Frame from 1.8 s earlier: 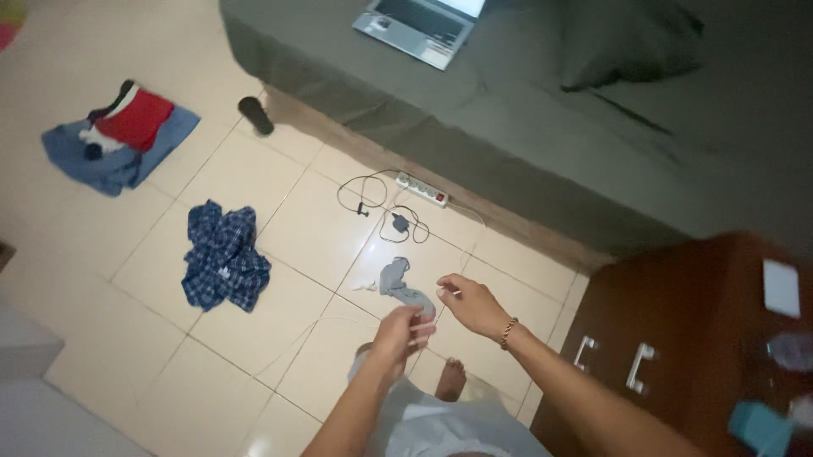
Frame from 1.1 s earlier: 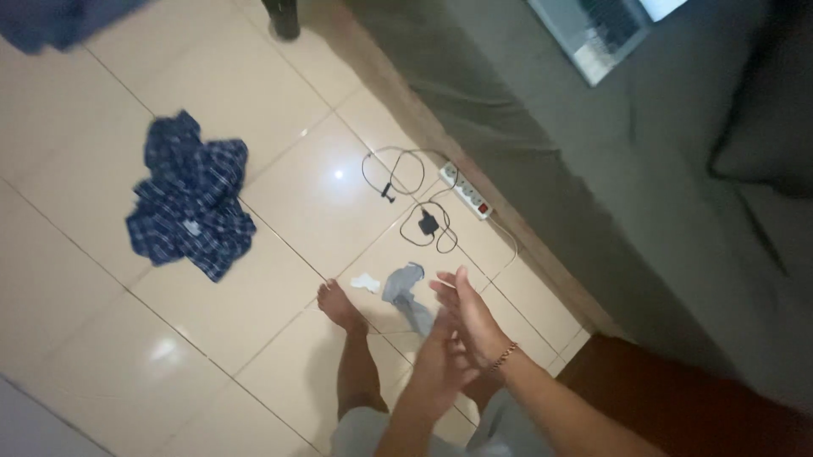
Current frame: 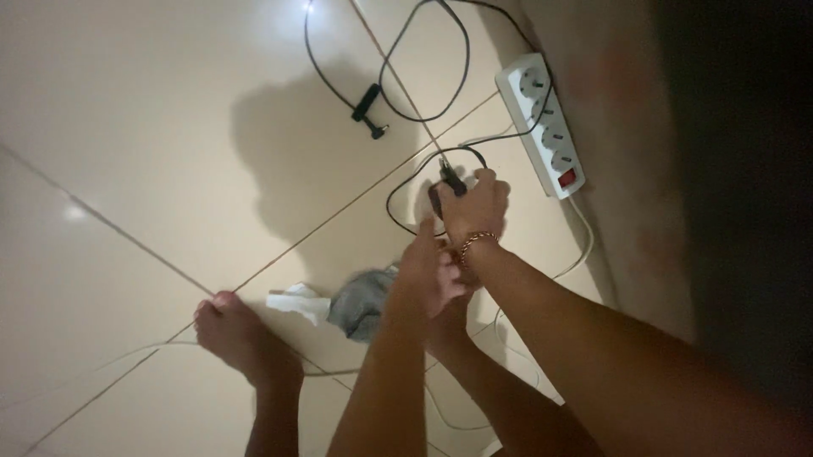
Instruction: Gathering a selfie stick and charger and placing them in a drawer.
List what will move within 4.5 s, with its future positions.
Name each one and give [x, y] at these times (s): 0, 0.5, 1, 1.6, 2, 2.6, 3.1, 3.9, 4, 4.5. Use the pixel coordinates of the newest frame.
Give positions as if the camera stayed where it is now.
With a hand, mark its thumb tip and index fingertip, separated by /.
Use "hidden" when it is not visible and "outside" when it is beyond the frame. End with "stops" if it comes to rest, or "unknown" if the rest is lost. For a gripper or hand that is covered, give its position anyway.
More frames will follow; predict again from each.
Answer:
black charger with cable: [448, 196] [409, 184] [531, 155] hidden hidden hidden hidden hidden hidden hidden
left hand: [423, 222]/[448, 249] [420, 248]/[370, 203] [456, 283]/[435, 238] unknown
right hand: [441, 188]/[479, 177] [405, 192]/[424, 185] [638, 181]/[593, 153] unknown

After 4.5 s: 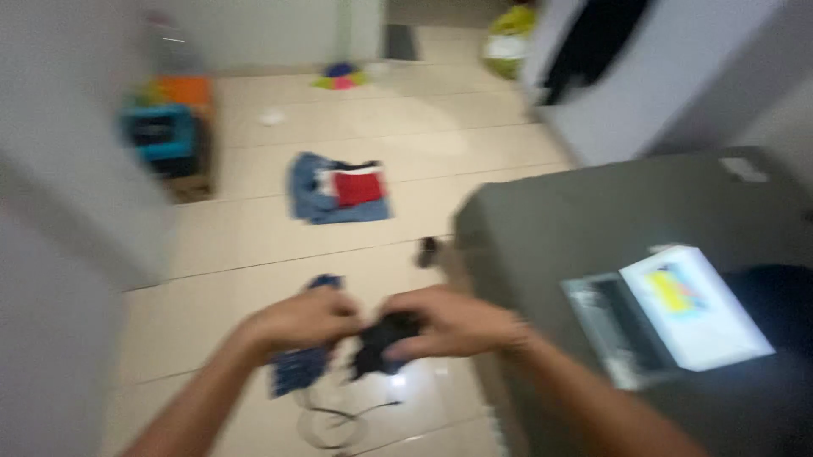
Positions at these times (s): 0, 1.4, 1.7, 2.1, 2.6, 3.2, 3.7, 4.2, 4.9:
black charger with cable: [387, 341] [529, 222] [522, 222] [504, 235] [518, 228] [582, 170] [537, 228] [562, 151] [682, 146]
left hand: [366, 326]/[352, 342] [401, 348]/[384, 367] [367, 334]/[382, 345] [315, 316]/[323, 334] [261, 290]/[276, 326] [293, 374]/[287, 374] [101, 315]/[95, 328] [165, 279]/[151, 260] [305, 230]/[290, 256]
right hand: [398, 358]/[382, 329] [521, 239]/[528, 208] [514, 239]/[520, 211] [498, 251]/[500, 224] [514, 240]/[518, 218] [571, 182]/[583, 157] [543, 222]/[540, 207] [552, 161]/[540, 170] [673, 138]/[648, 150]

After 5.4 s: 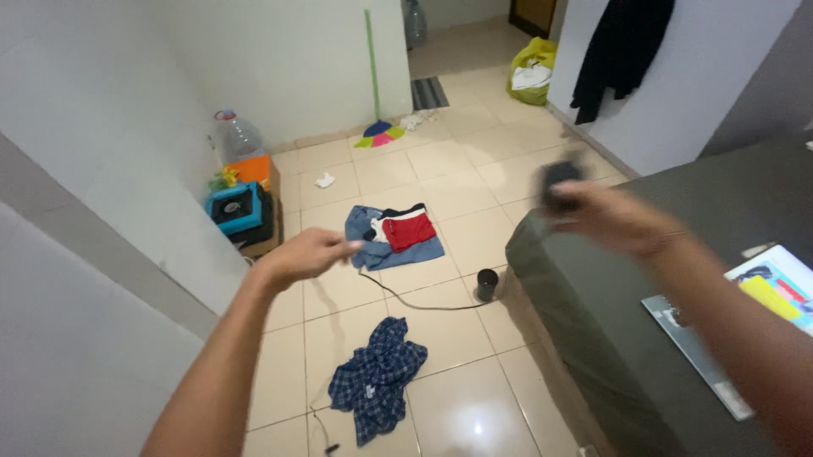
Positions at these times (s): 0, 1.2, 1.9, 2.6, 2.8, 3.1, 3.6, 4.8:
black charger with cable: [560, 187] [571, 226] [568, 179] [469, 207] [458, 169] [473, 208] [475, 157] [468, 194]
left hand: [360, 246]/[343, 266] [345, 249]/[343, 270] [328, 252]/[322, 282] [391, 218]/[401, 219] [435, 199]/[457, 228] [408, 215]/[396, 230] [446, 167]/[452, 187] [449, 193]/[458, 195]
right hand: [565, 192]/[554, 195] [570, 230]/[573, 228] [577, 163]/[579, 180] [464, 216]/[479, 210] [461, 164]/[447, 169] [468, 203]/[446, 181] [465, 174]/[491, 151] [463, 200]/[479, 175]

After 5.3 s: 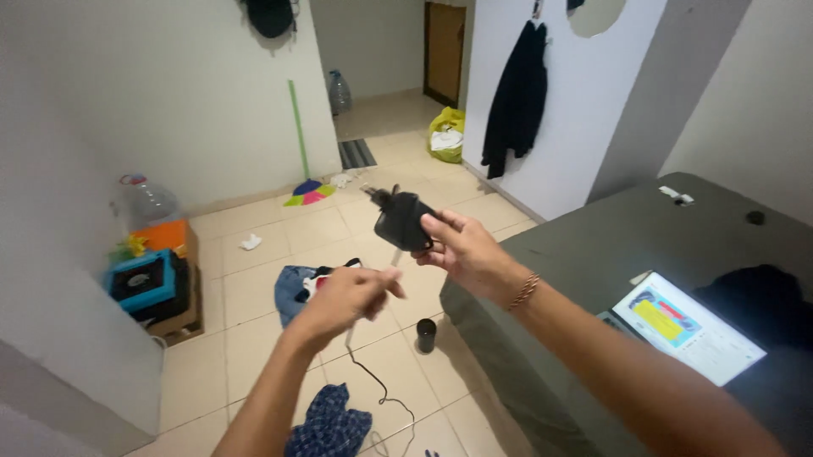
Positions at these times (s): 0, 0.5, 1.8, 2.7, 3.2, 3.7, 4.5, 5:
black charger with cable: [405, 222] [411, 292] [447, 250] [427, 275] [416, 270] [422, 266] [420, 256] [421, 263]
left hand: [390, 270]/[394, 294] [388, 266]/[386, 282] [397, 261]/[404, 281] [382, 236]/[394, 244] [392, 246]/[404, 252] [397, 264]/[408, 274] [418, 281]/[411, 269] [417, 286]/[415, 284]
right hand: [427, 219]/[413, 219] [414, 298]/[410, 276] [454, 233]/[448, 241] [437, 262]/[429, 271] [426, 272]/[426, 253] [428, 259]/[432, 257] [429, 244]/[420, 246] [421, 266]/[420, 254]

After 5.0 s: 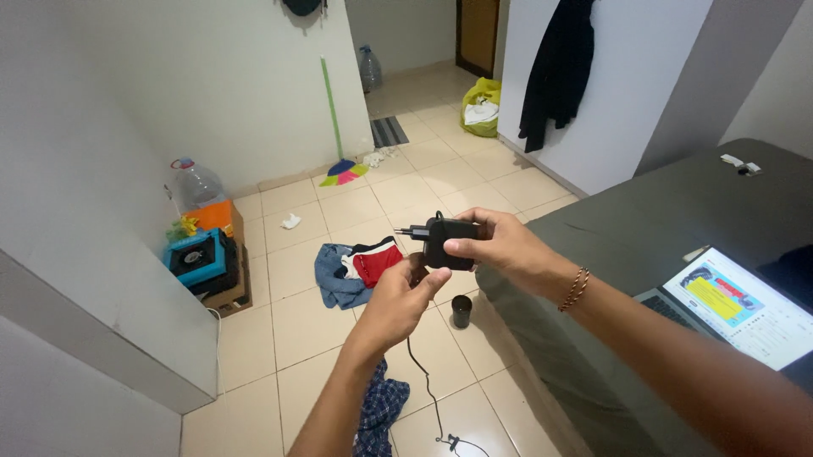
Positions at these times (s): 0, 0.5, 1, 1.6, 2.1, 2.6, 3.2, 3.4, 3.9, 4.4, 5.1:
black charger with cable: [450, 244] [446, 264] [439, 324] [448, 272] [447, 263] [451, 254] [446, 266] [449, 264] [435, 257] [432, 259] [437, 288]
left hand: [445, 267]/[443, 264] [446, 301]/[438, 309] [413, 295]/[413, 308] [431, 260]/[430, 256] [429, 266]/[426, 251] [434, 254]/[431, 242] [450, 274]/[436, 265] [462, 290]/[432, 272] [447, 285]/[436, 296] [405, 258]/[409, 261] [405, 268]/[422, 288]
right hand: [449, 247]/[448, 234] [451, 266]/[439, 250] [448, 341]/[437, 314] [440, 281]/[449, 265] [445, 262]/[453, 256] [445, 256]/[465, 246] [445, 261]/[439, 243] [450, 257]/[443, 241] [436, 245]/[429, 235] [437, 250]/[427, 234] [435, 282]/[427, 260]

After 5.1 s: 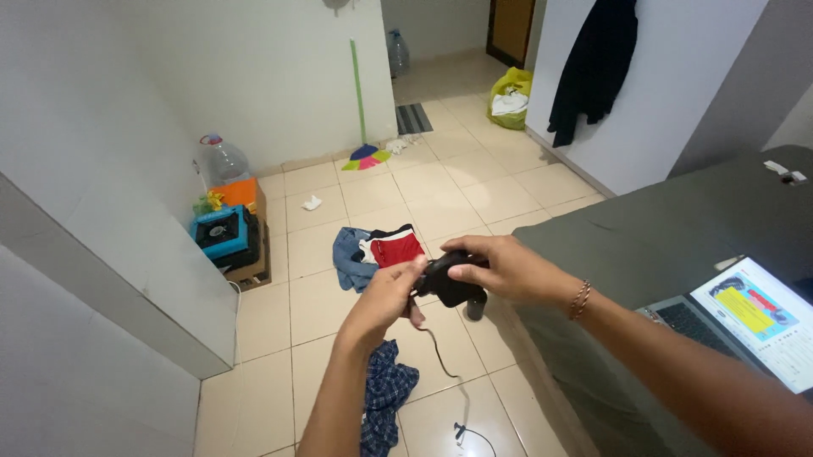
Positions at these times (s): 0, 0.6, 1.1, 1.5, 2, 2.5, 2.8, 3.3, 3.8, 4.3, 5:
black charger with cable: [453, 278] [448, 271] [445, 261] [447, 274] [448, 277] [451, 294] [472, 277] [431, 247] [464, 246] [458, 331] [456, 340]
left hand: [422, 257]/[438, 277] [425, 257]/[420, 257] [427, 274]/[427, 276] [424, 273]/[434, 268] [428, 273]/[442, 276] [414, 265]/[417, 263] [448, 327]/[446, 303] [405, 281]/[452, 280] [421, 325]/[427, 348] [440, 303]/[418, 339] [442, 335]/[425, 340]
right hand: [452, 272]/[444, 249] [448, 281]/[455, 261] [449, 252]/[453, 253] [448, 262]/[454, 268] [443, 257]/[453, 270] [446, 272]/[457, 287] [465, 254]/[474, 270] [453, 230]/[432, 250] [479, 216]/[471, 251] [444, 300]/[457, 313] [450, 320]/[454, 335]

